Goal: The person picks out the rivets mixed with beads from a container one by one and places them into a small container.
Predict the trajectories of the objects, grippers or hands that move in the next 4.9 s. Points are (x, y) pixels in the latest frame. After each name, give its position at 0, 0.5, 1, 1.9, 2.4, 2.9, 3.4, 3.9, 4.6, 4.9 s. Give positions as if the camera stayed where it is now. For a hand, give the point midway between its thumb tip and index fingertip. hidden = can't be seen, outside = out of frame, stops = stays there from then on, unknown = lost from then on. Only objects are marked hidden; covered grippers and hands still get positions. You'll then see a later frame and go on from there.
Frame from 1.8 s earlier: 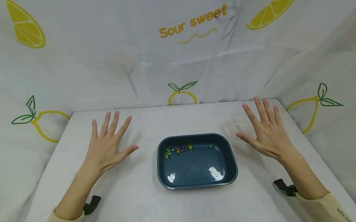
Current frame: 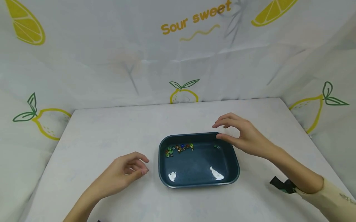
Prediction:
left hand: (151, 168) (155, 176) (159, 175) (163, 174) stops
right hand: (221, 135) (211, 139) (203, 144) (196, 148) (195, 150) stops

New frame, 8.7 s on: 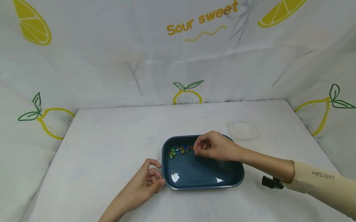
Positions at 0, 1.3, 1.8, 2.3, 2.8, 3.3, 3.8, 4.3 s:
small metal rivet: (195, 151) (204, 131) (214, 125) (224, 121) (235, 117) (244, 115) (246, 115) (244, 118)
right hand: (200, 154) (211, 135) (220, 129) (230, 123) (240, 119) (250, 117) (254, 117) (251, 120)

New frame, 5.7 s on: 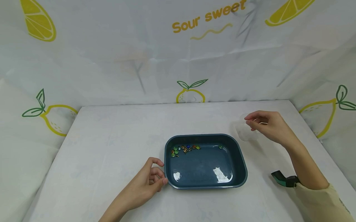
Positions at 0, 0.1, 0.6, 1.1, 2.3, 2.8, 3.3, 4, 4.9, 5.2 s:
right hand: (252, 122) (251, 122) (246, 124) (237, 126) (218, 136) (212, 142) (206, 146) (203, 151) stops

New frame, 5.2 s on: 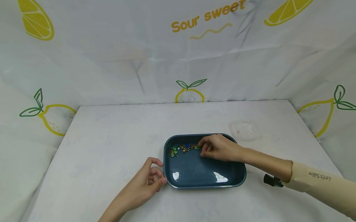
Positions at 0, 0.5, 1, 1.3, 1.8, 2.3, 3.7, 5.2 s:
small metal rivet: hidden hidden hidden (194, 154) (195, 156) (196, 155) (202, 146) (210, 136)
right hand: (205, 152) (204, 154) (200, 156) (199, 157) (201, 158) (202, 158) (209, 149) (217, 139)

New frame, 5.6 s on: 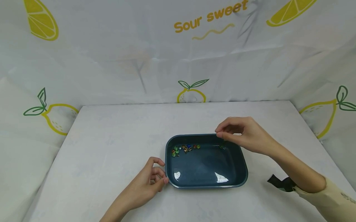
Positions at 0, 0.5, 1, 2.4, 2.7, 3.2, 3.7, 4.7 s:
small metal rivet: (216, 133) (223, 128) (235, 121) (249, 118) (249, 119) (247, 121) stops
right hand: (223, 136) (230, 132) (242, 125) (257, 121) (256, 122) stops

